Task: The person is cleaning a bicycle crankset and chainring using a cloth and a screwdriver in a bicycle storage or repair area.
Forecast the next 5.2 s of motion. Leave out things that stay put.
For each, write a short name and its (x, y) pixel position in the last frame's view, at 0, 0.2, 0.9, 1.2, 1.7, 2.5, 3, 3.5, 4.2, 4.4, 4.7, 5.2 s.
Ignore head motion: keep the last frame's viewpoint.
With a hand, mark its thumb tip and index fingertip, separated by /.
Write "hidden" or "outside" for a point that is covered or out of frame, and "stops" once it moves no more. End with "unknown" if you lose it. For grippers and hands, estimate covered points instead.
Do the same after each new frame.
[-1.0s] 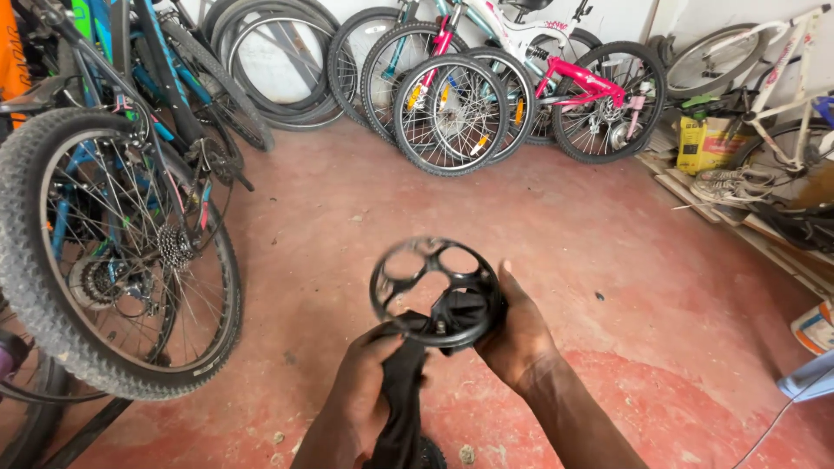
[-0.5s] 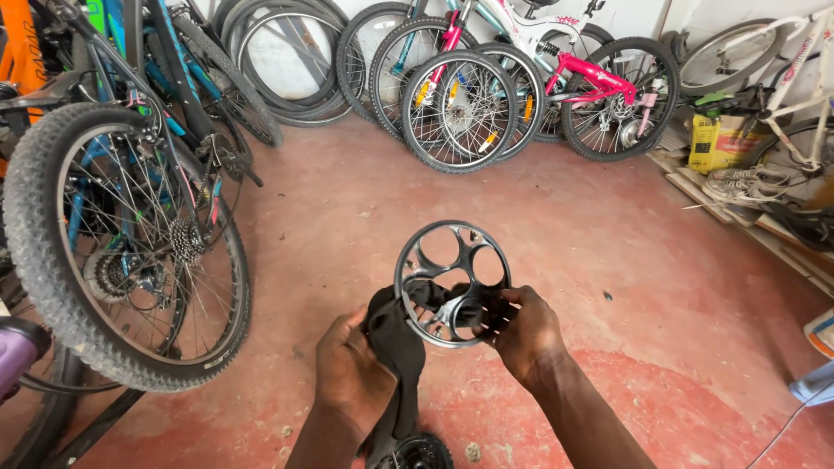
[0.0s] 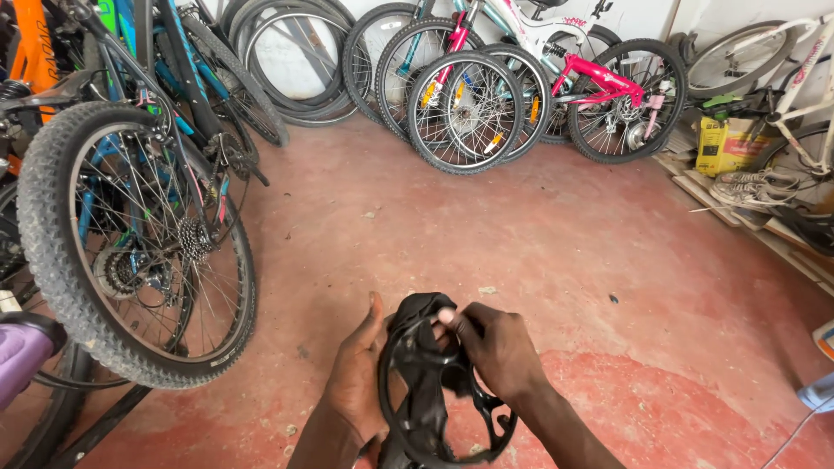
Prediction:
black round chainring guard: (446, 395) (473, 336) (471, 346) (430, 319) (349, 330) (406, 337) (421, 312) (382, 348) (459, 379) (455, 388) (458, 386) (456, 343)
black cloth: (420, 365) (431, 386) (395, 407) (420, 387) (429, 376) (448, 388) (489, 346) (526, 269) (424, 347) (438, 328) (465, 318) (410, 314)
left hand: (373, 297)/(435, 314) (418, 319)/(448, 312) (392, 313)/(393, 358) (379, 327)/(398, 327) (395, 344)/(407, 358) (401, 350)/(422, 353) (360, 293)/(390, 274) (355, 314)/(366, 313) (379, 313)/(434, 324) (398, 307)/(449, 325) (385, 318)/(450, 335) (331, 314)/(413, 316)
right hand: (451, 313)/(460, 340) (501, 284)/(499, 323) (490, 279)/(495, 312) (504, 267)/(459, 291) (448, 321)/(431, 327) (473, 292)/(465, 317) (542, 266)/(518, 318) (570, 229)/(568, 247) (422, 326)/(428, 297) (455, 299)/(457, 291) (476, 293)/(478, 285) (378, 371)/(366, 335)

